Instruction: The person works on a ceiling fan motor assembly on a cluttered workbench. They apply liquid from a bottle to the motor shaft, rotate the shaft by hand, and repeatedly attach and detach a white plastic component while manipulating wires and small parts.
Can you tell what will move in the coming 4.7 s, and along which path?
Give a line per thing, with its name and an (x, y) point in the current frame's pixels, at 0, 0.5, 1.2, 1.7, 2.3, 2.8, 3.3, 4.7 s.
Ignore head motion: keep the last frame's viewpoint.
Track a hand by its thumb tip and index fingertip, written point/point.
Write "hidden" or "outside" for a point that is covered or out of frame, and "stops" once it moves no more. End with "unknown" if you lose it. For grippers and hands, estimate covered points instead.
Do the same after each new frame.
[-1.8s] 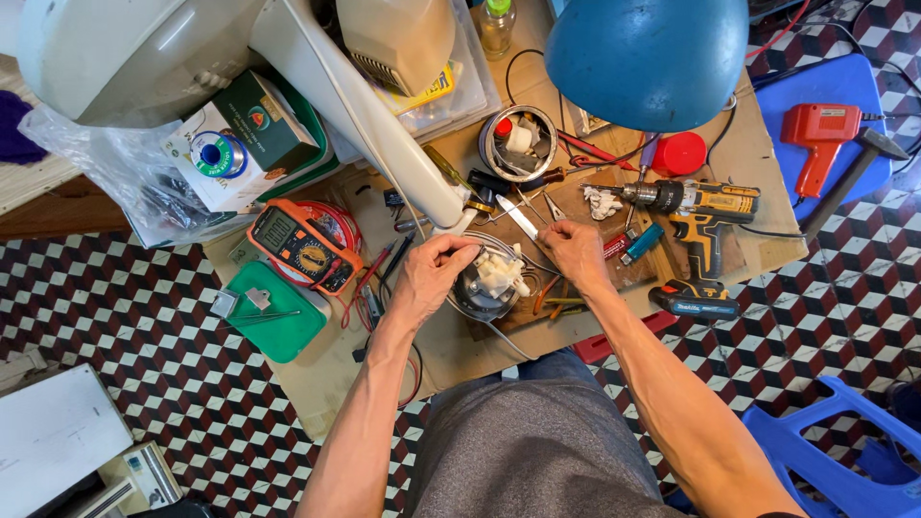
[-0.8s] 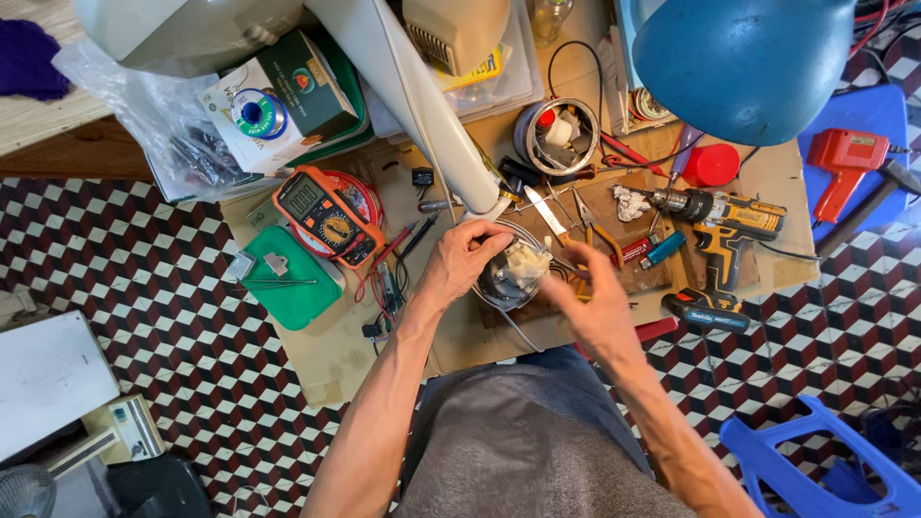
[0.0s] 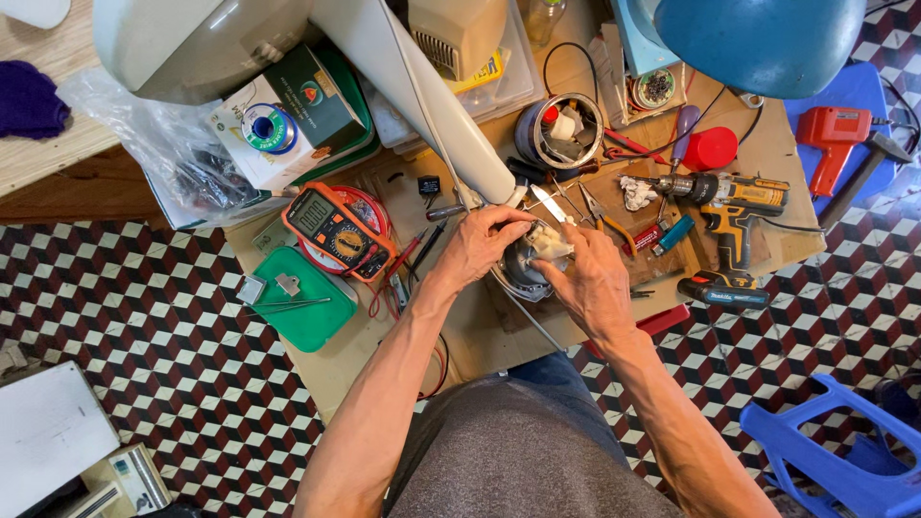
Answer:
fan motor with white plastic gearbox: (531, 259) (535, 256) (538, 255) (539, 257) (540, 253) (539, 249) (542, 247) (548, 245)
long thin metal screw: (567, 197) (567, 197) (567, 197) (567, 197) (567, 197) (567, 197) (567, 197) (543, 197)
left hand: (527, 227)/(533, 223) (527, 227)/(532, 221) (525, 228)/(527, 225) (526, 227)/(529, 222) (522, 253)/(522, 207) (560, 274)/(510, 188) (560, 268)/(515, 197) (567, 267)/(521, 201)
right hand: (537, 267)/(567, 223) (538, 269)/(567, 225) (540, 270)/(568, 227) (540, 271)/(567, 228) (541, 269)/(571, 224) (558, 257)/(579, 213) (590, 241)/(585, 213) (561, 192)/(567, 195)

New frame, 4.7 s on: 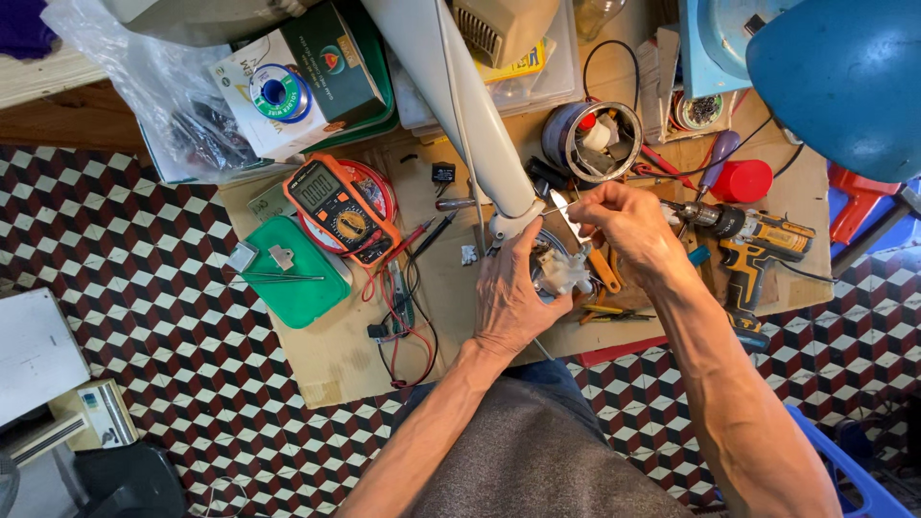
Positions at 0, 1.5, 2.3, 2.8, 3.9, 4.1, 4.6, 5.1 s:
left hand: (569, 294)/(534, 219) (577, 290)/(536, 231) (580, 290)/(543, 235) stops
right hand: (576, 211)/(581, 215) (560, 218)/(564, 226) (556, 226)/(561, 232) stops

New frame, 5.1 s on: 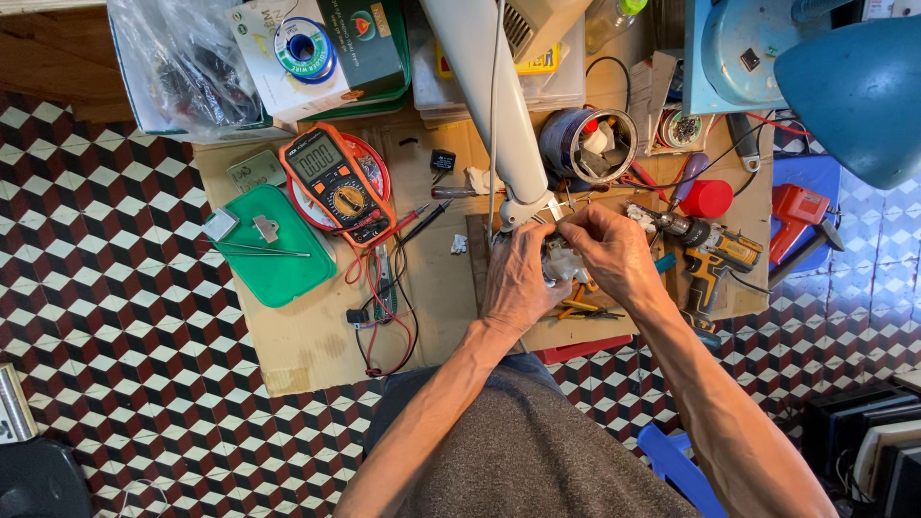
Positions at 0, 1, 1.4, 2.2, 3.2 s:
right hand: (566, 228)/(566, 232) (567, 231)/(561, 228) (566, 233)/(566, 230) (604, 232)/(590, 220) (593, 265)/(610, 252)

